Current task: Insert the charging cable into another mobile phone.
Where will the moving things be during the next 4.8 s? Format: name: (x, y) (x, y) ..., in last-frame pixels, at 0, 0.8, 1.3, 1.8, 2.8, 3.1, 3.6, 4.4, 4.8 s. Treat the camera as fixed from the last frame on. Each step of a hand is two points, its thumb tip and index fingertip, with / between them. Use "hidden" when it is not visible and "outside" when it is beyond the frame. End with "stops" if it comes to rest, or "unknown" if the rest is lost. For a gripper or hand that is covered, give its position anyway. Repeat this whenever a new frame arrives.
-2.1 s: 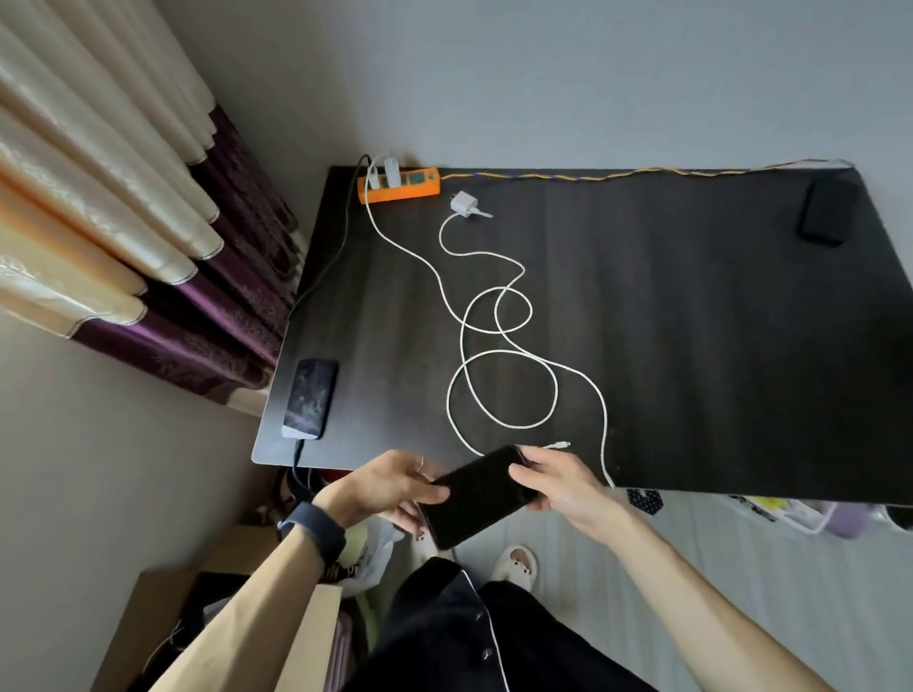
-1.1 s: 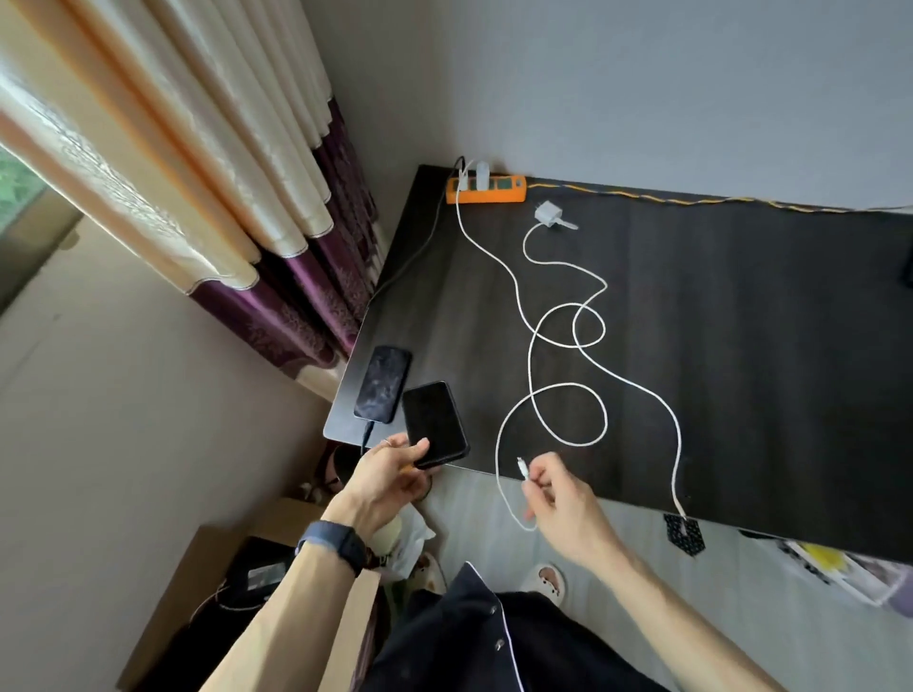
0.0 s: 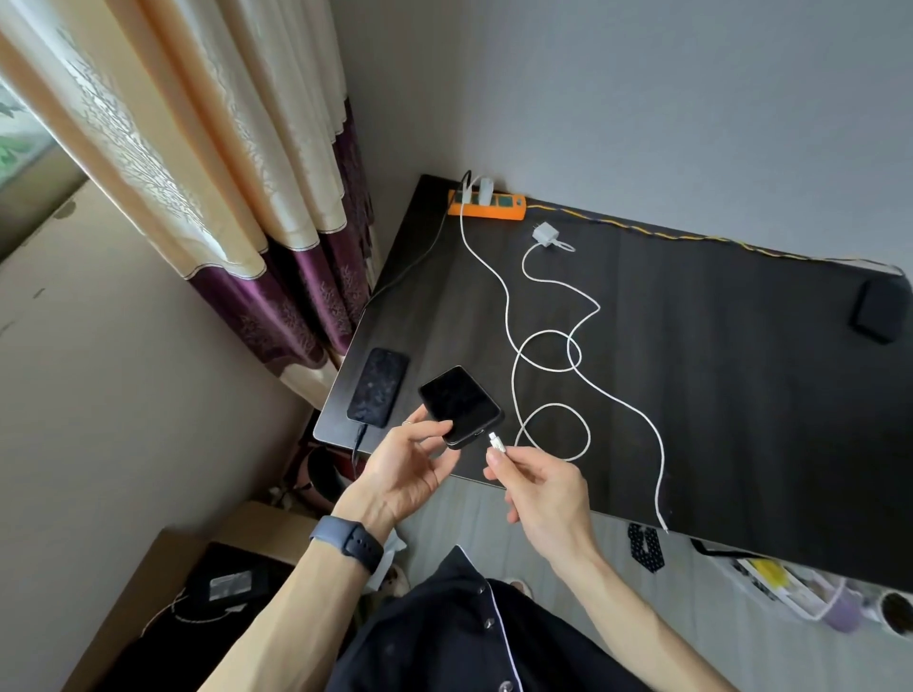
black smartphone with silver edge: (461, 405) (473, 412) (470, 411) (484, 414) (438, 401) (438, 394) (434, 393) stops
white charging cable: (514, 378) (516, 378) (516, 378) (525, 382) (496, 362) (490, 362) (484, 373) (469, 376) (469, 376)
left hand: (458, 430)/(463, 399) (476, 447)/(444, 393) (470, 456)/(449, 389) (489, 458)/(462, 400) (420, 427)/(421, 383) (454, 423)/(415, 379) (447, 420)/(404, 385) stops
right hand: (497, 449)/(487, 458) (509, 454)/(506, 497) (498, 464)/(488, 502) (510, 466)/(498, 502) (508, 426)/(532, 401) (465, 433)/(469, 399) (475, 477)/(467, 466) (489, 467)/(495, 442) (521, 456)/(530, 434)

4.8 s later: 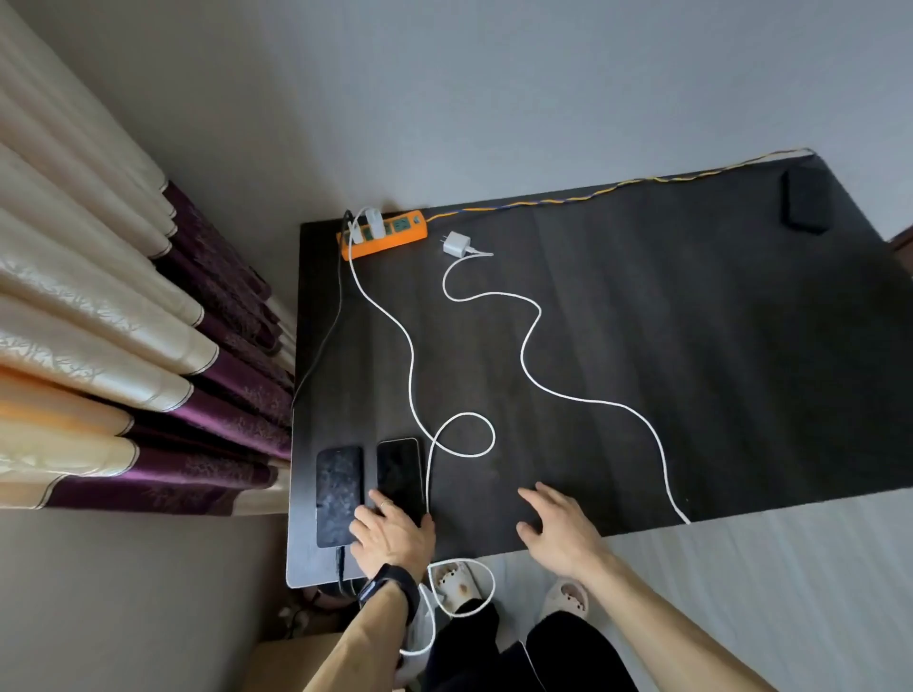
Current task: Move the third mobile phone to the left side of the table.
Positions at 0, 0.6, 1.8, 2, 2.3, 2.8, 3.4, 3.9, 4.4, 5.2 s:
smartphone in black case: (806, 198) (806, 198) (820, 195) (810, 199) (830, 218) (871, 369) (895, 427) (743, 498) (556, 489) (522, 484)
left hand: (427, 513)/(371, 492) (881, 351)/(860, 298) (839, 235)/(816, 201) (834, 230)/(802, 204) (865, 238)/(823, 222) (903, 356)/(886, 349) (836, 405)/(833, 392) (743, 476)/(723, 463) (557, 492)/(527, 458) (551, 526)/(489, 473)
right hand: (520, 520)/(522, 483) outside (863, 327)/(886, 307) (861, 327)/(884, 308) (864, 327)/(884, 310) (908, 360)/(886, 370) outside (778, 474)/(792, 494) (651, 479)/(668, 502) (610, 518)/(607, 472)

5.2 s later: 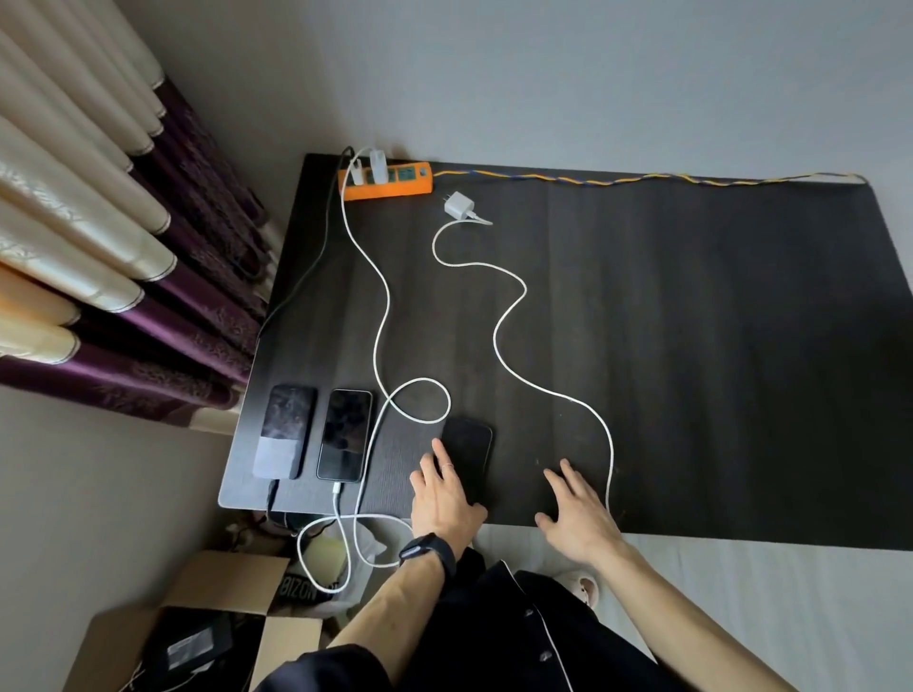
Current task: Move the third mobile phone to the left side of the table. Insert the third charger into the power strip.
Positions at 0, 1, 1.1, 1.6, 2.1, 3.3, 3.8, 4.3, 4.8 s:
smartphone in black case: (462, 459) (439, 442) stops
white charger plug: (459, 205) (459, 205) (459, 205) (459, 205) (459, 205) (403, 167) stops
left hand: (478, 505)/(430, 442) (453, 443)/(429, 401) (457, 418)/(433, 379) (407, 303)/(390, 268) (395, 261)/(387, 226) (392, 264)/(384, 233) (393, 264)/(385, 234) (388, 267)/(383, 240) (445, 413)/(440, 381)
right hand: (538, 510)/(550, 465) (543, 476)/(542, 450) (547, 440)/(546, 420) (494, 266)/(508, 265) (452, 204)/(478, 193) (409, 177)/(407, 156) (402, 177)/(402, 164) (399, 165)/(437, 143) (514, 427)/(518, 419)

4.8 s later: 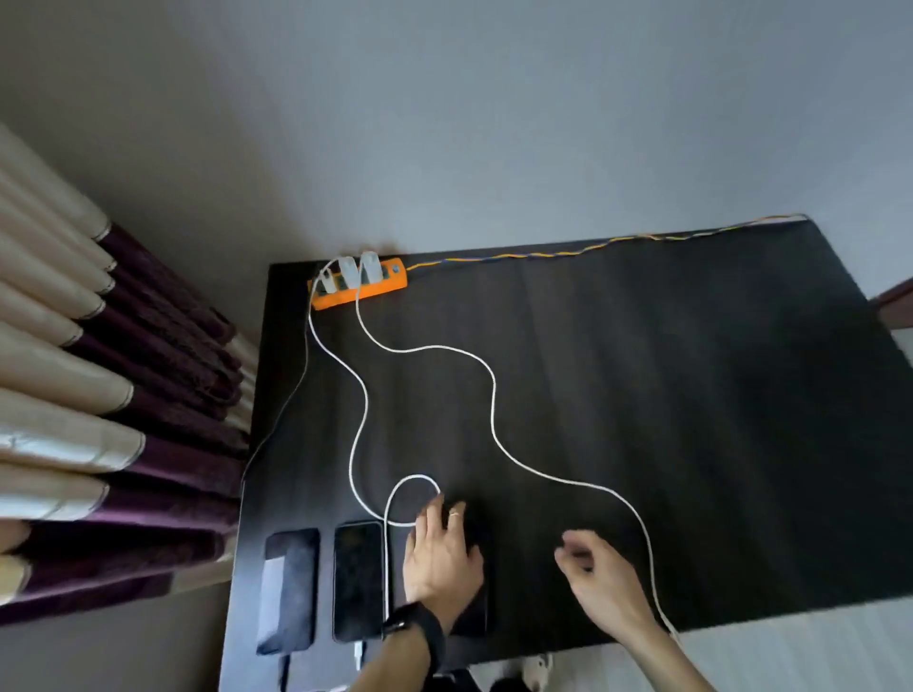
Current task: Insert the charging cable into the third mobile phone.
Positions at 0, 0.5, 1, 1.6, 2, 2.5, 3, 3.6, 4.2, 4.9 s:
smartphone in black case: (468, 574) (465, 566) (518, 592) (596, 637) (574, 613) (570, 567) (581, 568) (590, 591) (576, 598) (577, 619)
white charging cable: (494, 428) (494, 428) (502, 442) (507, 438) (518, 441) (506, 461) (500, 480) (505, 482) (518, 483) (516, 469)
left hand: (476, 551)/(461, 509) (504, 624)/(475, 565) (563, 630)/(495, 569) outside/(567, 597) (578, 670)/(565, 603) (579, 623)/(557, 567) (591, 623)/(557, 570) (594, 632)/(595, 617) (578, 649)/(575, 599) (512, 588)/(497, 581)
right hand: (555, 558)/(556, 544) (670, 682)/(678, 683) (673, 645)/(679, 655) (627, 612)/(616, 621) (690, 630)/(663, 602) (682, 666)/(663, 682) outside/(645, 691) outside outside (663, 641)/(654, 634)

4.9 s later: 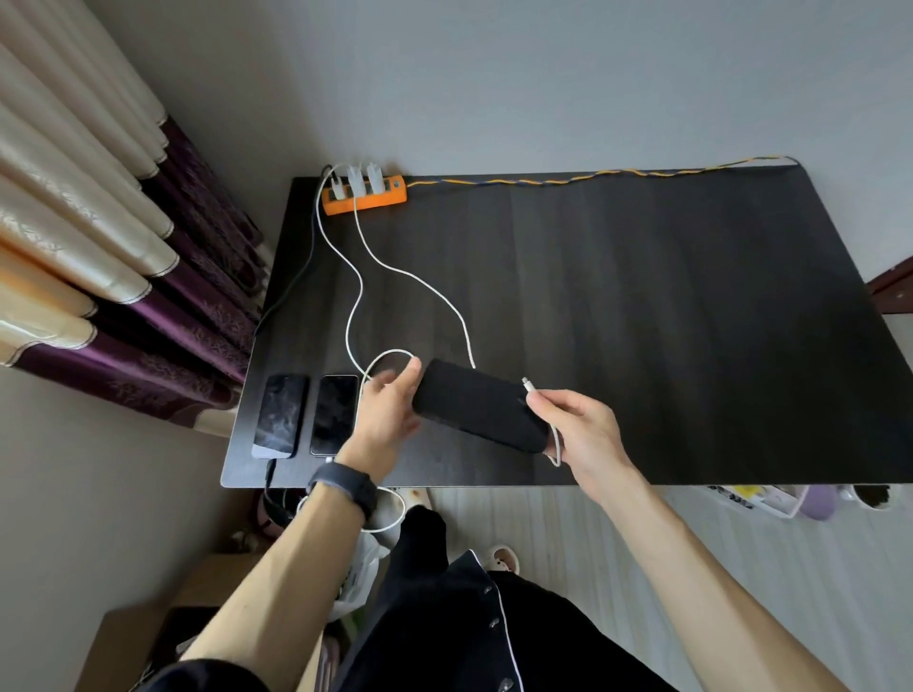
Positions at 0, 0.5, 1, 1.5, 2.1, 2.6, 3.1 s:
smartphone in black case: (481, 405) (467, 394) (470, 393) (464, 391) (456, 442) (400, 440) (386, 415)
white charging cable: (462, 322) (461, 320) (465, 325) (465, 331) (464, 328) (440, 314) (431, 313)
left hand: (422, 356)/(420, 368) (464, 410)/(471, 406) (461, 411)/(472, 409) (455, 406)/(464, 396) (442, 454)/(452, 437) (351, 442)/(344, 410) (338, 454)/(341, 413)
right hand: (530, 398)/(527, 398) (516, 411)/(516, 411) (499, 425)/(499, 431) (504, 437)/(503, 449) (484, 468)/(483, 480) (411, 451)/(418, 454) (401, 428)/(406, 431)

